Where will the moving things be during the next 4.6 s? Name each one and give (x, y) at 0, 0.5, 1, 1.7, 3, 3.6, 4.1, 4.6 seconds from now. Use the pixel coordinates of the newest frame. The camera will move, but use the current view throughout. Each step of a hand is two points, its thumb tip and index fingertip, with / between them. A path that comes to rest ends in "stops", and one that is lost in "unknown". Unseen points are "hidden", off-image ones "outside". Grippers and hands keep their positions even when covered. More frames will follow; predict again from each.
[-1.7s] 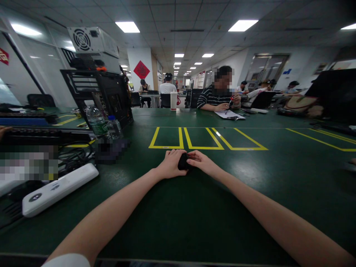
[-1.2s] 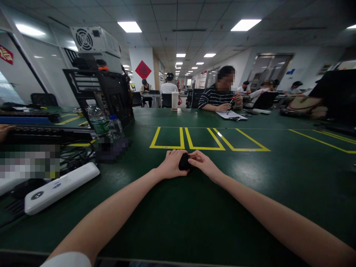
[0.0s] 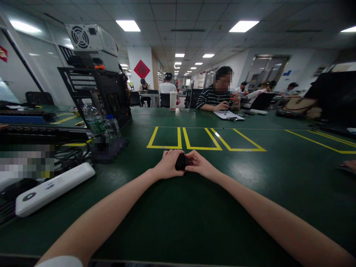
right hand: (187, 169)/(187, 158) (186, 166)/(186, 157) (186, 163)/(186, 156) (187, 164)/(186, 157) (187, 167)/(187, 157) (187, 166)/(186, 157) (187, 162)/(186, 157) (187, 159)/(186, 156)

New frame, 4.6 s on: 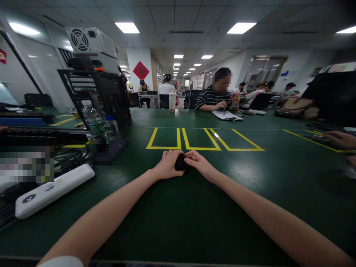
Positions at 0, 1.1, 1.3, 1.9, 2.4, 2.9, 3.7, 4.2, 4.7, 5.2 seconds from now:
right hand: (186, 160)/(185, 157) (187, 164)/(187, 158) (186, 160)/(186, 157) (186, 161)/(186, 157) (186, 161)/(186, 157) (187, 164)/(186, 158) (186, 160)/(185, 157) (187, 162)/(186, 158) (187, 165)/(186, 158) (187, 168)/(187, 158)

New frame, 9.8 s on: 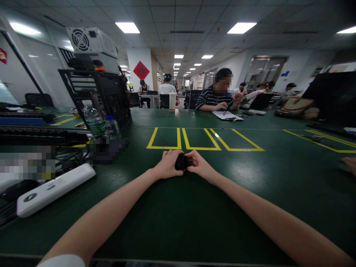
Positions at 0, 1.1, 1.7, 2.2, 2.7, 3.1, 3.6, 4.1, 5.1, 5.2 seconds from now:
black computer mouse: (180, 162) (178, 175) (113, 219) (77, 203) (147, 173) (184, 157) (180, 158) (180, 158) (182, 164) (182, 164)
left hand: (184, 172)/(185, 154) (182, 186)/(181, 169) (117, 229)/(128, 197) (89, 205)/(90, 190) unknown
right hand: (188, 170)/(187, 157) (185, 191)/(183, 180) (99, 234)/(109, 205) (191, 159)/(190, 155) (222, 157)/(220, 155) (186, 154)/(184, 155) (184, 155)/(185, 153) (186, 160)/(185, 155) (188, 165)/(188, 160) (189, 162)/(188, 159)

